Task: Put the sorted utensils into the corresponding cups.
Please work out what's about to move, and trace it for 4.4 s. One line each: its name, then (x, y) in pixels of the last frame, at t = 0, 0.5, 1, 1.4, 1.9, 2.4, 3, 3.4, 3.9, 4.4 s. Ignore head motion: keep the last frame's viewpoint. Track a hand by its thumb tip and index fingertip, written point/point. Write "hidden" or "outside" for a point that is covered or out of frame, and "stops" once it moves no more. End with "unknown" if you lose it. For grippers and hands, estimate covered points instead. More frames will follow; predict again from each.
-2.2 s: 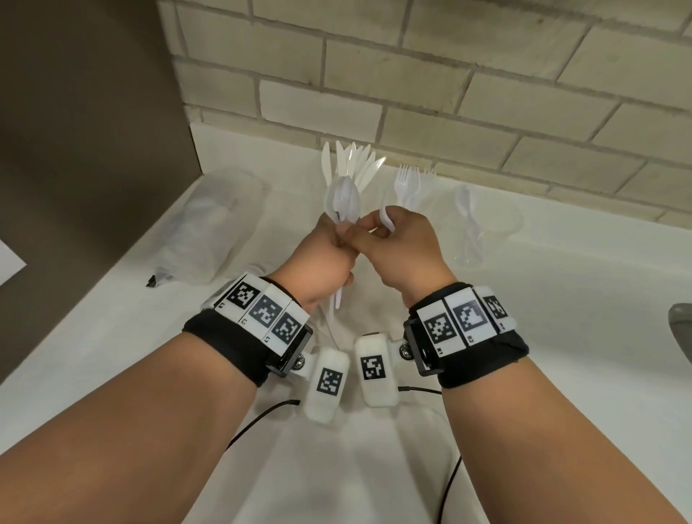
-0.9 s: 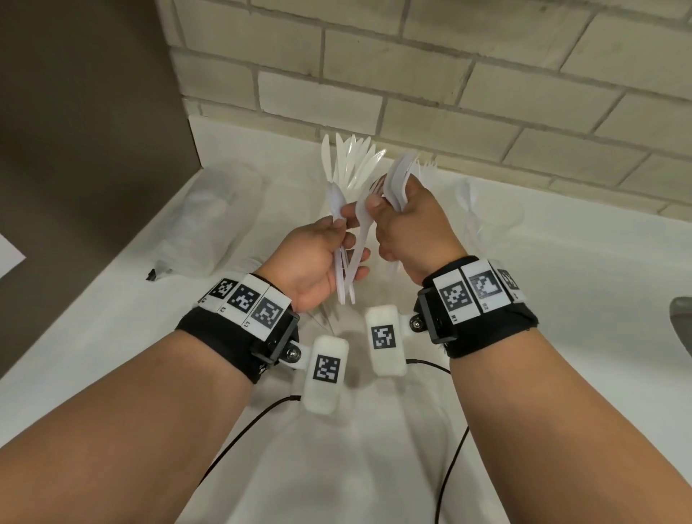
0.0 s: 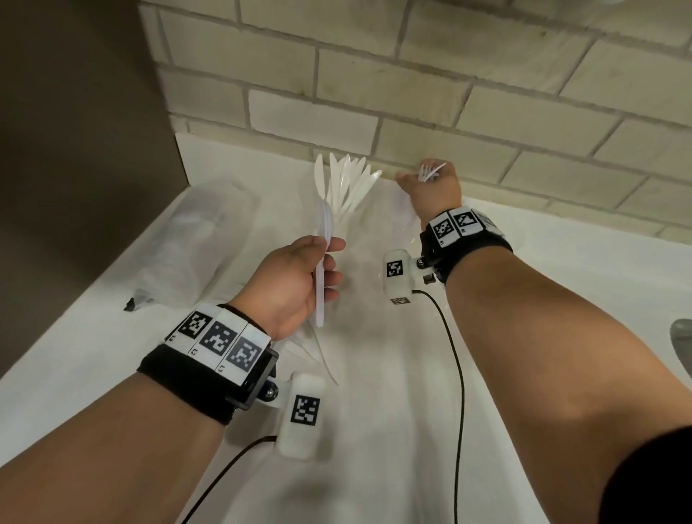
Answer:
small bunch of white plastic spoons: (322, 259) (350, 259) (472, 221) (515, 210) (502, 243) hidden hidden hidden hidden hidden
handful of white plastic utensils, mostly spoons: (314, 346) (314, 346) (314, 346) (301, 338) (325, 350) (305, 336) (309, 333) (305, 345) (298, 350) (294, 342)
left hand: (324, 241)/(346, 246) (358, 249)/(373, 255) (332, 299)/(299, 263) (320, 364)/(289, 307) (336, 382)/(322, 337) (293, 366)/(283, 272) (302, 366)/(307, 282) (305, 392)/(299, 312) (267, 339)/(292, 317) (277, 340)/(297, 322)
right hand: (397, 171)/(419, 165) (384, 170)/(389, 167) (512, 182)/(494, 167) (550, 192)/(526, 167) (417, 246)/(418, 240) (277, 372)/(322, 320) (317, 373)/(342, 308) (308, 384)/(335, 343) (304, 371)/(332, 318) (316, 362)/(321, 346)

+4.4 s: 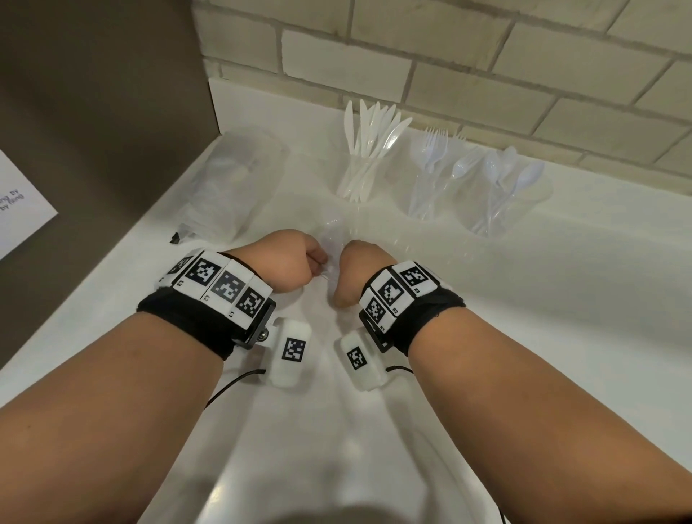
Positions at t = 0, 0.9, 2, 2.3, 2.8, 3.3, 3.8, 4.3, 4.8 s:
handful of white plastic utensils, mostly spoons: (332, 259) (335, 232) (364, 155) (372, 161) (330, 158) (313, 166) (325, 213) (342, 227) (336, 223)
few cream plastic knives: hidden hidden hidden hidden hidden (307, 164) (335, 208) (354, 231) (393, 220)
left hand: (308, 274)/(326, 261) (290, 219)/(283, 208) (328, 198)/(368, 213) (328, 164)/(377, 209) (367, 176)/(367, 183) (351, 163)/(343, 174) (357, 234)/(363, 215) (351, 209)/(363, 217) (350, 217)/(352, 220)
right hand: (343, 296)/(348, 282) (357, 266)/(361, 262) (322, 213)/(326, 199) (335, 227)/(336, 204) (321, 267)/(316, 249) (318, 273)/(317, 255) (327, 180)/(354, 190) (378, 171)/(390, 188) (427, 161)/(424, 167)

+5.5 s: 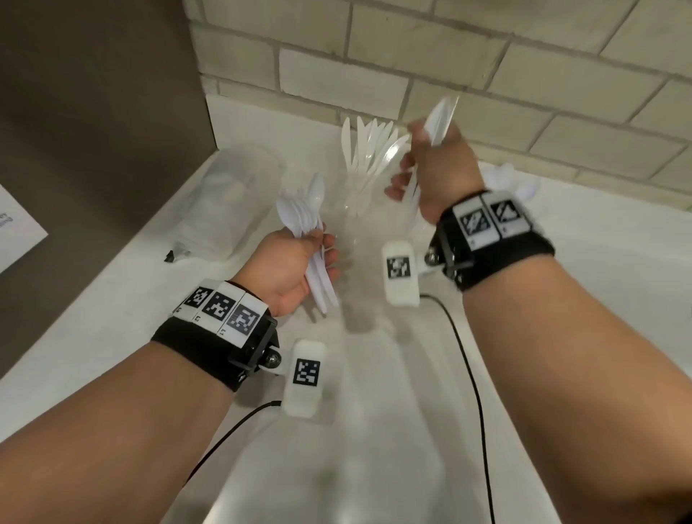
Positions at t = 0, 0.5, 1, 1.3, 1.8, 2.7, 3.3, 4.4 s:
handful of white plastic utensils, mostly spoons: (311, 246) (304, 236) (343, 231) (370, 241) (365, 240) (367, 240) (361, 252) (353, 243)
few cream plastic knives: (426, 154) (385, 108) hidden hidden hidden hidden hidden hidden
small bunch of white plastic forks: hidden hidden hidden hidden (422, 218) (422, 193) (410, 200) (475, 182)
left hand: (323, 235)/(328, 229) (313, 228)/(319, 221) (352, 224)/(362, 222) (379, 233)/(393, 229) (380, 227)/(397, 227) (385, 239)/(397, 234) (384, 244)/(402, 241) (366, 233)/(375, 242)
right hand: (419, 127)/(411, 127) (370, 96)/(373, 89) (388, 137)/(388, 126) (365, 215)/(384, 207) (409, 191)/(410, 199) (385, 194)/(401, 166) (385, 194)/(400, 183) (483, 164)/(483, 167)

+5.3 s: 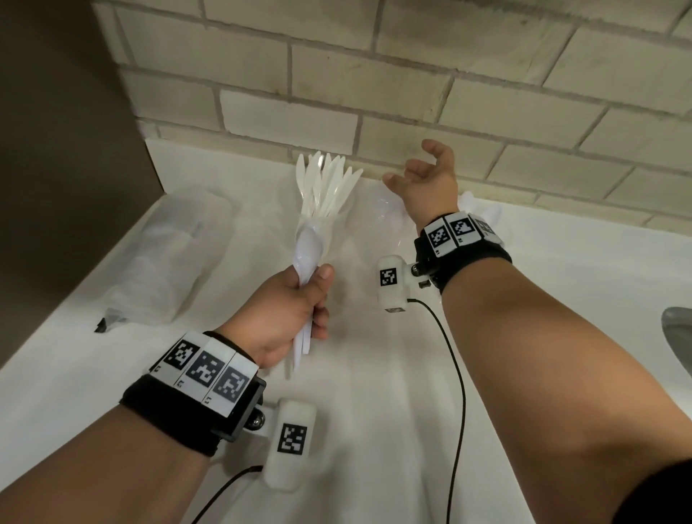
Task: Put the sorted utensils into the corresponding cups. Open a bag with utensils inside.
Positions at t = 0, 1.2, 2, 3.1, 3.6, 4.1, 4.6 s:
handful of white plastic utensils, mostly spoons: (306, 290) (397, 246) hidden hidden hidden hidden hidden
translucent bag with black zipper: (170, 259) (170, 259) (170, 259) (241, 330) (284, 351) (320, 388) (332, 349)
large bunch of mixed white plastic utensils: hidden hidden hidden (289, 339) (270, 392) (310, 419) (313, 405)
left hand: (333, 266)/(331, 282) (379, 304)/(362, 283) (321, 317)/(315, 304) (287, 422)/(306, 437) (269, 372)/(243, 339) (264, 373)/(260, 366) (227, 274)/(214, 251)
right hand: (388, 175)/(418, 149) (448, 202)/(432, 184) (441, 196)/(461, 154) (308, 311)/(326, 294) (293, 351)/(278, 332) (356, 303)/(387, 273) (447, 270)/(462, 236)

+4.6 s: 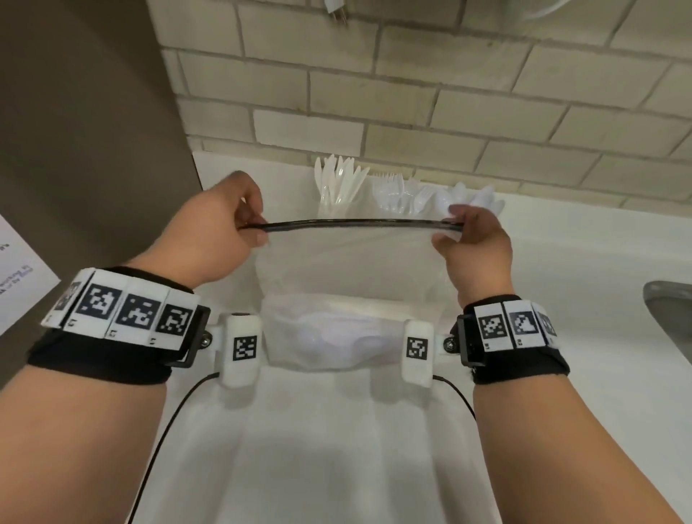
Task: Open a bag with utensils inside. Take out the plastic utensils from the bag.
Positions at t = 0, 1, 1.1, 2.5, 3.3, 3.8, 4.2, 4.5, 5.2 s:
translucent bag with black zipper: (348, 294) (333, 299) (338, 298) (313, 298) (323, 330) (335, 329) (332, 342) (334, 343) (316, 341)
large bunch of mixed white plastic utensils: (335, 335) (329, 332) (333, 335) (309, 297) (320, 373) (320, 383) (335, 333) (332, 326) (297, 323)
left hand: (271, 236)/(265, 215) (233, 241)/(265, 223) (285, 225)/(296, 225) (281, 260)/(292, 250) (317, 290)/(306, 272) (308, 351)/(336, 268) (314, 318)/(295, 286) (290, 328)/(336, 304) (266, 350)/(284, 289)
right hand: (436, 235)/(447, 208) (438, 240)/(420, 237) (421, 233)/(405, 231) (364, 277)/(329, 264) (358, 273)/(344, 252) (329, 359)/(313, 356) (334, 357)/(345, 324) (349, 332)/(341, 308) (313, 338)/(320, 320)

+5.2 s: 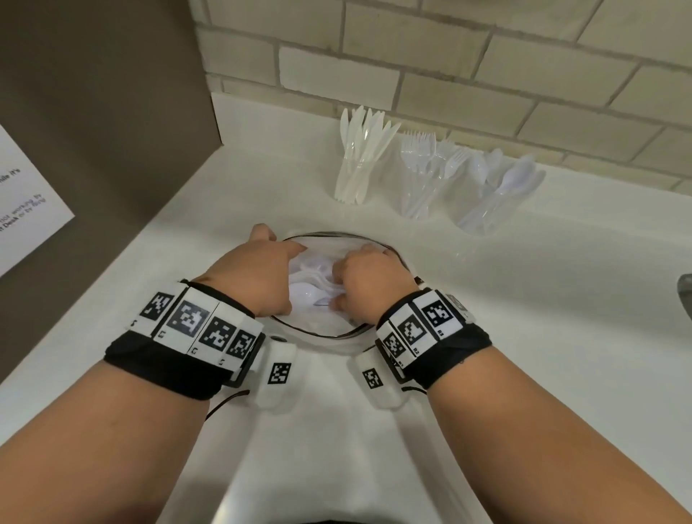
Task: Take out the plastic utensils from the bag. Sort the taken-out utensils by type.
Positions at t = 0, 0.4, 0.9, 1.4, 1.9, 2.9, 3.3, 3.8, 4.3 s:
translucent bag with black zipper: (333, 300) (334, 304) (325, 307) (322, 304) (307, 291) (316, 275) stops
large bunch of mixed white plastic utensils: (314, 282) (315, 286) (320, 282) (322, 282) (330, 270) (427, 96) (397, 136) (329, 168) (312, 192)
left hand: (281, 306)/(302, 246) (285, 315)/(302, 258) (282, 316)/(299, 261) (280, 312)/(303, 254) (265, 278)/(291, 240) (323, 149)/(393, 182) (317, 139)/(392, 167) (372, 168)/(384, 182) (343, 188)/(347, 184)
right hand: (328, 298)/(337, 281) (336, 300)/(332, 279) (332, 300)/(332, 277) (338, 299)/(332, 276) (329, 297)/(330, 276) (363, 115)/(380, 112) (335, 168)/(347, 167) (321, 228)/(329, 187) (361, 171)/(381, 204)

